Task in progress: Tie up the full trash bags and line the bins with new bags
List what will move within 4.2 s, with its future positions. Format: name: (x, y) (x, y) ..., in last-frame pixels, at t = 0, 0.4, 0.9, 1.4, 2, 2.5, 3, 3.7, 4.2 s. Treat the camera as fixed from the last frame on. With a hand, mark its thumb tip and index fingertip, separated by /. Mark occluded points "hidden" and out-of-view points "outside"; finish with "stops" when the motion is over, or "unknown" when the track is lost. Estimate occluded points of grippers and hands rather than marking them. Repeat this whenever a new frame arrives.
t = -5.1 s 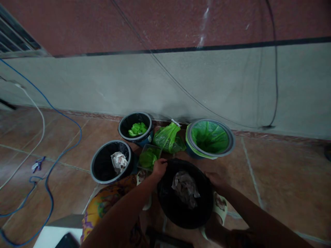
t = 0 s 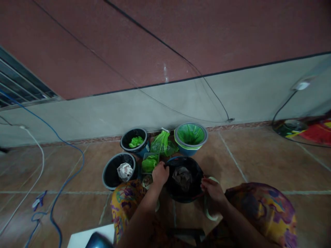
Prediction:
left hand: (167, 168)/(165, 166) (175, 163)/(175, 159) (168, 157)/(170, 159) (169, 156)/(170, 160) (177, 163)/(179, 159) (160, 177)/(157, 174) (178, 163)/(180, 166) (177, 169)/(179, 176) (175, 170)/(177, 174)
right hand: (201, 181)/(202, 181) (202, 182)/(202, 181) (202, 191)/(202, 185) (202, 188)/(202, 183) (192, 161)/(192, 157) (193, 165)/(191, 162) unknown

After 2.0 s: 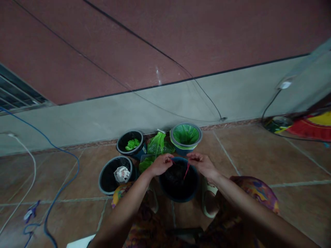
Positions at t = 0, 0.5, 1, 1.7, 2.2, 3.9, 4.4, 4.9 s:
left hand: (172, 164)/(175, 159) (157, 178)/(154, 175) (174, 164)/(176, 166) (174, 169)/(175, 176) (172, 170)/(174, 174) (172, 169)/(173, 175) (178, 170)/(177, 171) (175, 166)/(177, 170)

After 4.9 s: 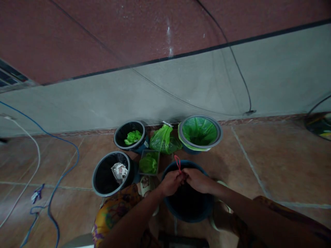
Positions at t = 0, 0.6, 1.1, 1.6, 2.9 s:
left hand: (184, 176)/(185, 181) (180, 175)/(181, 177) (180, 178)/(180, 178) (177, 179)/(180, 175) (171, 185)/(171, 182)
right hand: (187, 178)/(183, 180) (182, 178)/(183, 179) (182, 180)/(181, 184) (183, 180)/(181, 183) (190, 176)/(186, 174)

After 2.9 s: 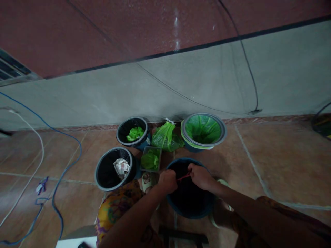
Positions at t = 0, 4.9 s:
black trash bag with red drawstring: (189, 193) (160, 124)
green plastic bag: (165, 134) (178, 164)
left hand: (173, 181)/(173, 179) (156, 171)/(160, 165)
right hand: (192, 173)/(188, 171) (183, 138)/(182, 131)

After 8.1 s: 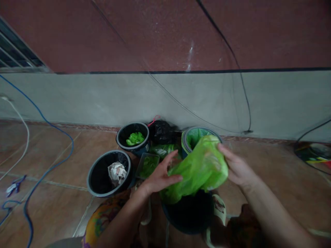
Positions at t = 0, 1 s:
green plastic bag: (199, 170) (174, 179)
left hand: (182, 179)/(178, 151) (153, 158)/(155, 153)
right hand: (215, 145)/(206, 146) (193, 172)/(195, 173)

